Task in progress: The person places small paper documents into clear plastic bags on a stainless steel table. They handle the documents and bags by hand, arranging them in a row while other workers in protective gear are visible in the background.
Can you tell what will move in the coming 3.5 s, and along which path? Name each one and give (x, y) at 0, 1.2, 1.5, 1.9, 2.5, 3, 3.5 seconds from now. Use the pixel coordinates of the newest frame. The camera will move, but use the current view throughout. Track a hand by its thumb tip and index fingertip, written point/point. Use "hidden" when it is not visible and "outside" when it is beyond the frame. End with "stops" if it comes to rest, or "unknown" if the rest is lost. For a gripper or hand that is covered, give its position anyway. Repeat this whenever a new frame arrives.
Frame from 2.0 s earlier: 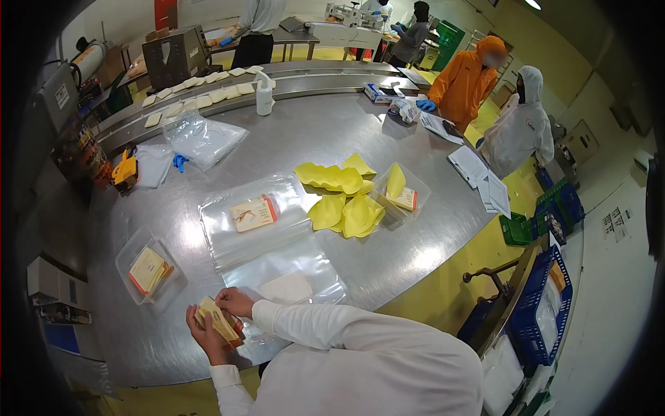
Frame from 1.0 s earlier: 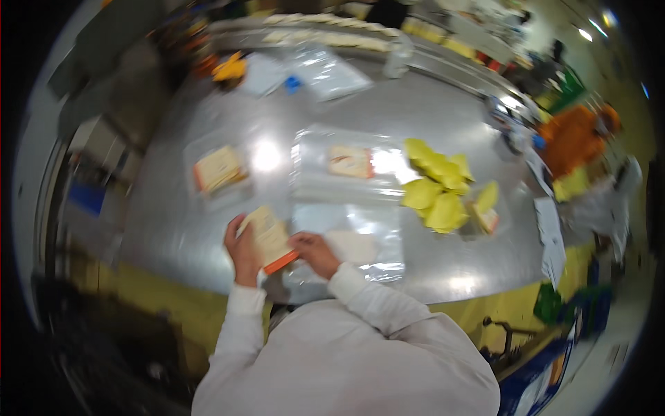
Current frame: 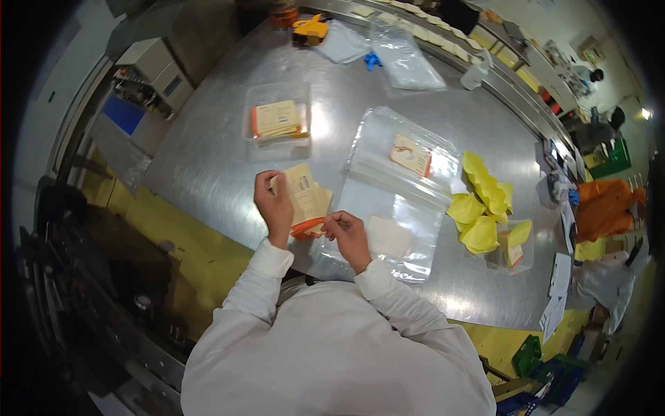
cream and orange label: (301, 196) (322, 188) (328, 194) (332, 189) (338, 188) (357, 200) (394, 233)
left hand: (282, 175)/(279, 175) (331, 208)/(322, 197) (335, 214)/(324, 198) (331, 215)/(315, 182) (337, 215)/(338, 202) (328, 209)/(330, 207) (367, 239)/(371, 235)
right hand: (326, 220)/(323, 222) (338, 215)/(336, 218) (336, 218)/(337, 220) (341, 220)/(339, 222) (344, 218)/(344, 220) (473, 228)/(470, 228) (416, 243)/(411, 244)

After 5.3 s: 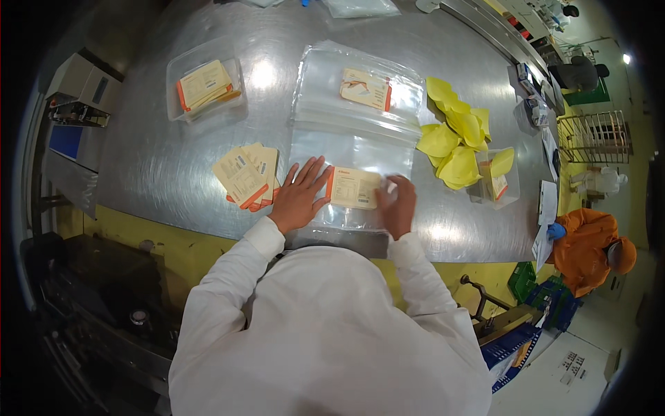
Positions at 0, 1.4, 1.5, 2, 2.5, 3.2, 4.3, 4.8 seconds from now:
cream and orange label: (354, 188) (362, 89) stops
cream and orange label: hidden hidden hidden hidden (248, 169) (275, 155) (306, 163) (311, 163)
clear plastic bag: (351, 187) (360, 94) (360, 88) stops
right hand: (378, 193)/(387, 183) (437, 146)/(437, 139) (432, 155)/(436, 147) (371, 144)/(375, 127) (313, 169)/(314, 152) (314, 176)/(309, 177) (321, 185)/(321, 185) (323, 189)/(320, 188)

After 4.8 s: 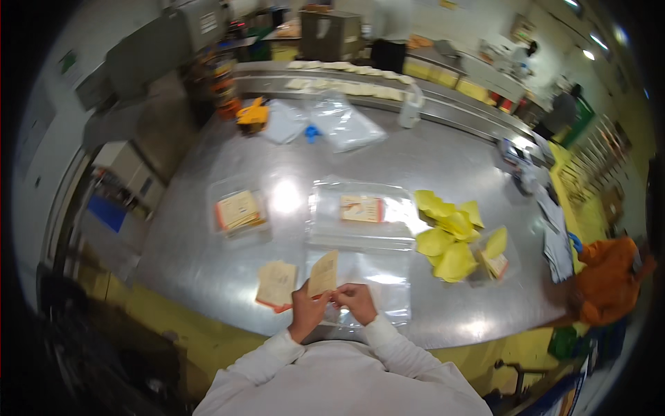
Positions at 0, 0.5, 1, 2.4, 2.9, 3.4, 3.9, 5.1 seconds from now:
cream and orange label: (323, 275) (322, 268) (318, 265) (339, 252) (382, 284) (364, 294) stops
left hand: (331, 292)/(324, 283) (330, 294)/(319, 270) (327, 293)/(322, 280) (315, 276)/(315, 273) (340, 310)/(339, 284) (341, 311)/(336, 272) (343, 306)/(342, 275) (317, 305)/(330, 287)
right hand: (334, 295)/(332, 295) (330, 293)/(330, 295) (334, 290)/(331, 293) (436, 261)/(433, 261) (398, 290)/(397, 291) (382, 293)/(381, 294) (379, 294)/(381, 296) (393, 304)/(396, 303)

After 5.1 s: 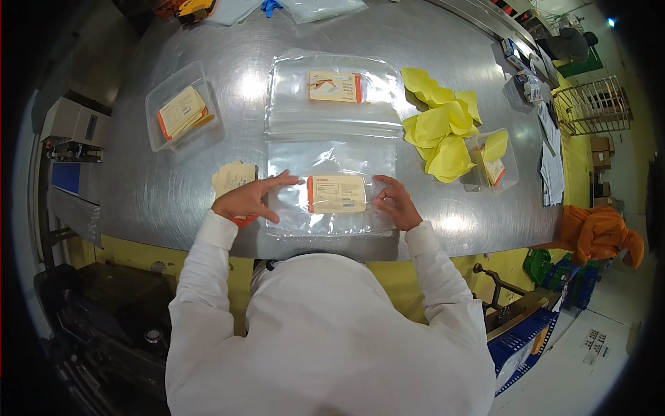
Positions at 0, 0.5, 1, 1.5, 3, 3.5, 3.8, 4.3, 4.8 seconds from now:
cream and orange label: (337, 193) (334, 195) (338, 191) (330, 89) (337, 85) stops
cream and orange label: hidden hidden hidden hidden (277, 169) (274, 169) (281, 170) (292, 172) (293, 169)
clear plastic bag: (334, 190) (331, 192) (334, 188) (333, 90) stops
left hand: (283, 214)/(298, 189) (300, 228)/(318, 192) (286, 219)/(302, 197) (279, 84)/(278, 85) (272, 188)/(263, 192) (303, 191)/(288, 178) (308, 195)/(291, 180) (313, 198)/(293, 183) (312, 198)/(288, 179)
right hand: (376, 205)/(379, 203) (374, 206)/(377, 198) (372, 205)/(377, 203) (413, 161)/(411, 157) (305, 192)/(302, 194) (317, 194)/(313, 191) (317, 194)/(314, 193) (321, 198)/(322, 197) (322, 204)/(319, 203)

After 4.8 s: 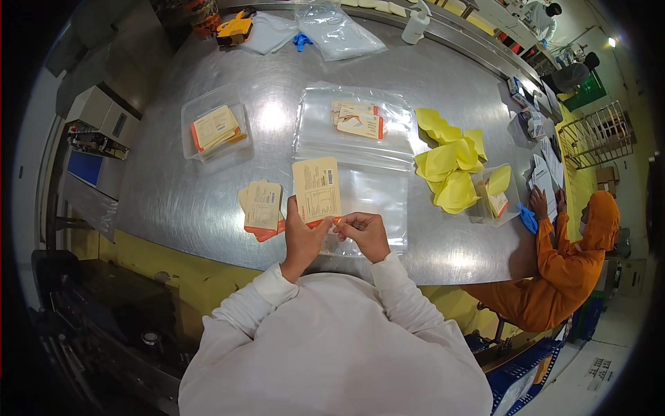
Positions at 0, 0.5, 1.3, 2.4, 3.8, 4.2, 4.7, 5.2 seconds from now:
cream and orange label: (317, 191) (319, 190) (352, 195) (357, 219) stops
right hand: (340, 225)/(338, 225) (338, 224)/(335, 225) (434, 204)/(428, 202) (379, 225)/(378, 224) (377, 224)/(378, 225) (371, 220)/(375, 207) (387, 250)/(386, 236) (390, 226)/(389, 225)

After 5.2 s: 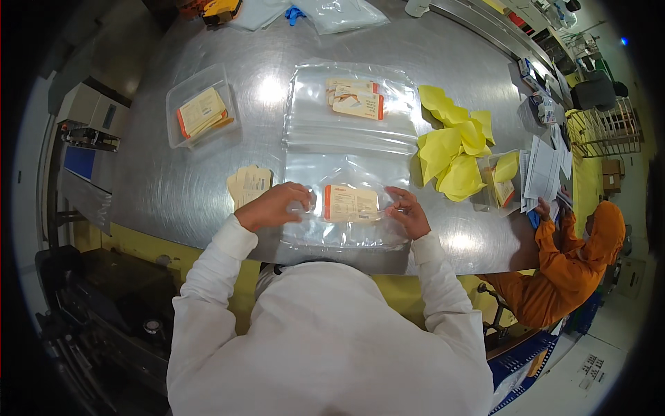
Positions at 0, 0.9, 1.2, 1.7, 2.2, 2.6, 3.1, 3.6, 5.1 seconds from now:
stack of cream and orange labels: (249, 186) (249, 186) (249, 186) (262, 193) (251, 196) (253, 195) (263, 196) stops
cream and orange label: (351, 204) (358, 107) stops
cream and orange label: hidden hidden hidden hidden hidden (254, 192) (219, 166) (215, 162) (228, 161)
clear plastic bag: (348, 201) (353, 107) stops
left hand: (299, 225)/(313, 204) (266, 268)/(268, 262) (286, 262)/(288, 254) (277, 258)/(281, 249) (227, 219)/(214, 193) (240, 196)/(253, 190) (210, 178)/(214, 177) (229, 184)/(221, 172) (234, 189)/(201, 155)
right hand: (389, 212)/(388, 211) (395, 189)/(398, 177) (305, 192)/(302, 177) (283, 174)/(289, 166) (280, 179)/(284, 177) (281, 184)/(278, 179) (291, 179)/(294, 177) (242, 187)/(241, 188) (251, 194)/(254, 193)

